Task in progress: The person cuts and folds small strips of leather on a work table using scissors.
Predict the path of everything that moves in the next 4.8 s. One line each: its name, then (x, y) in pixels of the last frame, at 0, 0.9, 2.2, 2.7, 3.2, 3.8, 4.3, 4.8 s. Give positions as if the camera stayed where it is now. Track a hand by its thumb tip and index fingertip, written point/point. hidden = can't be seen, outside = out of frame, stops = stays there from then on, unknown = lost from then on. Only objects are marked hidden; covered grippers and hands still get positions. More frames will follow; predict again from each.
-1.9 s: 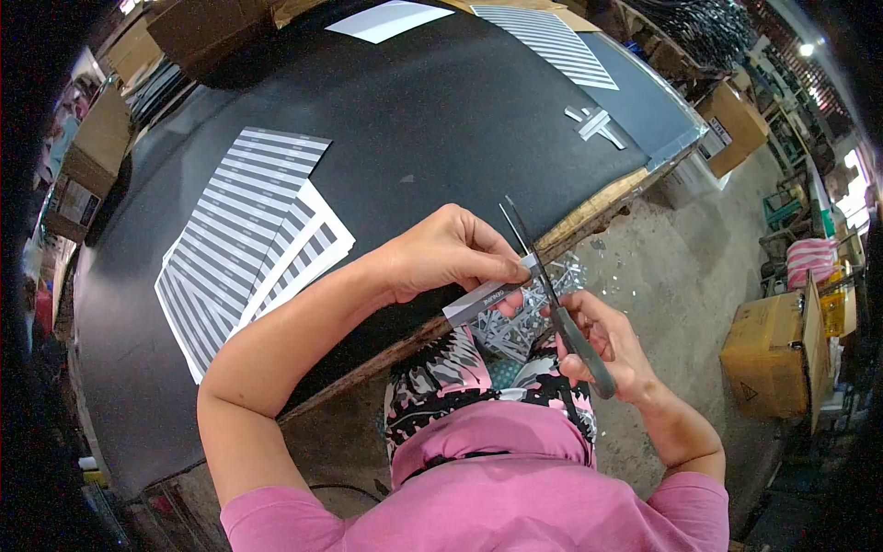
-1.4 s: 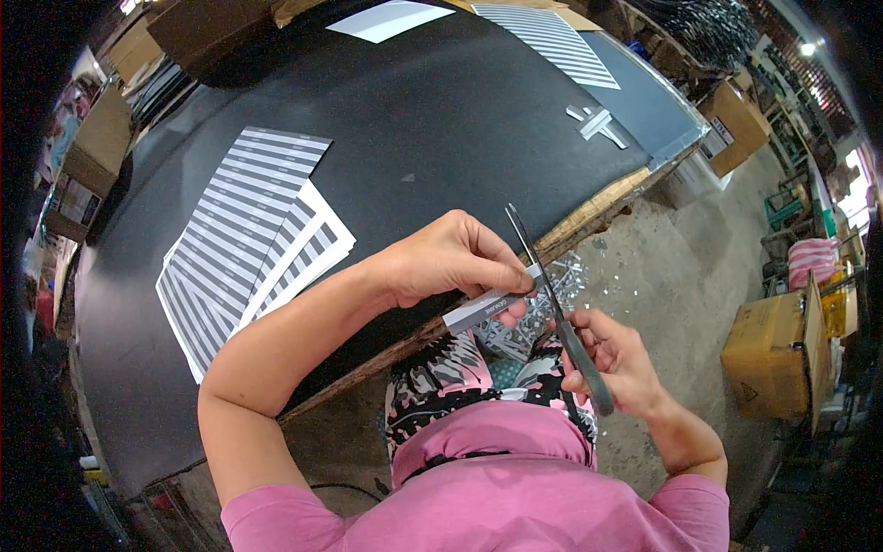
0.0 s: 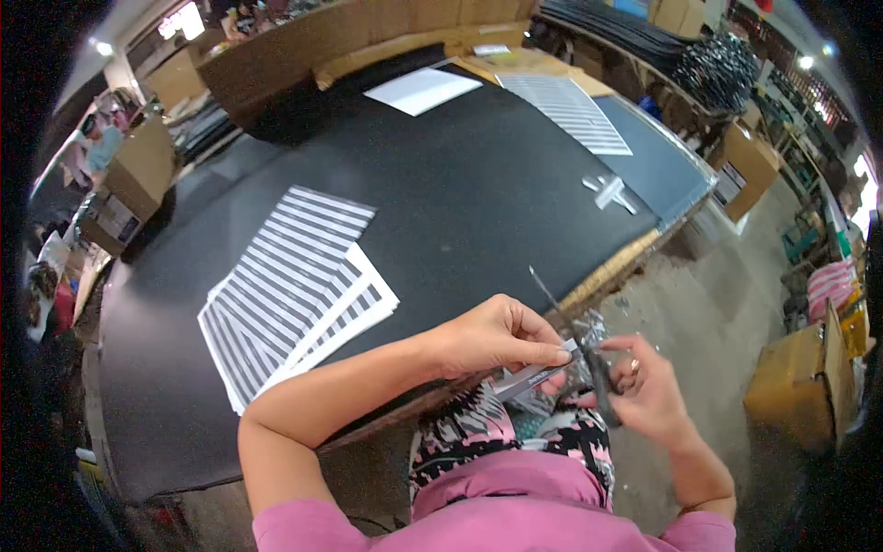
black-handled scissors: (582, 348) (527, 224) stops
grey and white strip: (531, 373) (481, 254) (543, 200) stops
left hand: (565, 361)/(563, 372) (488, 228)/(487, 230) (491, 234)/(498, 228) (501, 244)/(506, 236) (498, 245)/(505, 237) (502, 248)/(506, 240) stops
right hand: (585, 404)/(596, 354) (489, 262)/(505, 259) (606, 178)/(610, 164) (626, 176)/(619, 172) (616, 187)/(601, 174) (614, 202)/(607, 187) (624, 197)/(621, 181) (615, 209)/(599, 188)

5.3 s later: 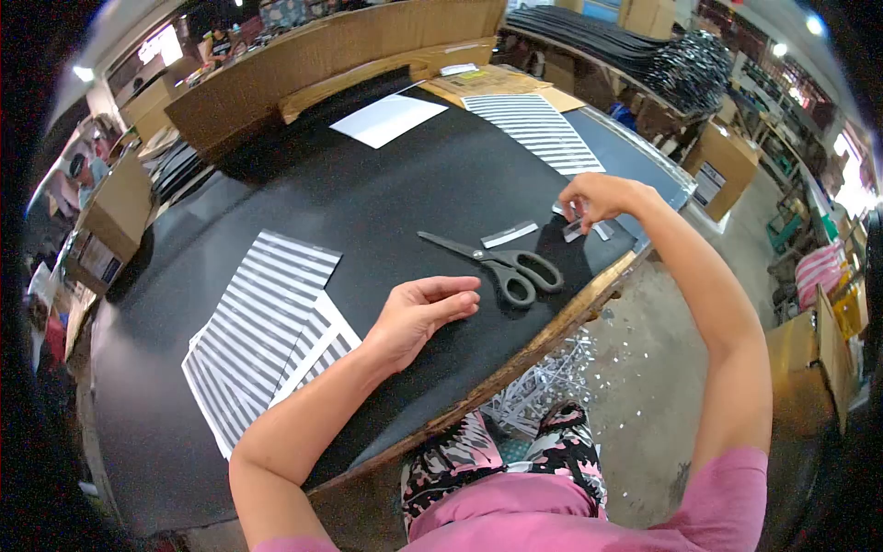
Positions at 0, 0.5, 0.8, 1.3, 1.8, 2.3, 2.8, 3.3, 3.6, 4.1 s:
left hand: (467, 296)/(472, 282) (468, 299)/(475, 285) (468, 298)/(474, 282) (469, 299)/(475, 284) (469, 299)/(475, 284) (477, 310)/(479, 282) (543, 224)/(555, 198) (556, 223)/(569, 201) stops
right hand: (588, 237)/(575, 219) (590, 236)/(582, 220) (588, 204)/(591, 185) (586, 223)/(594, 210) (581, 221)/(587, 201) (580, 218)/(580, 202) (577, 224)/(580, 216) (577, 229)/(598, 182) (591, 229)/(595, 184) (593, 230)/(593, 193)

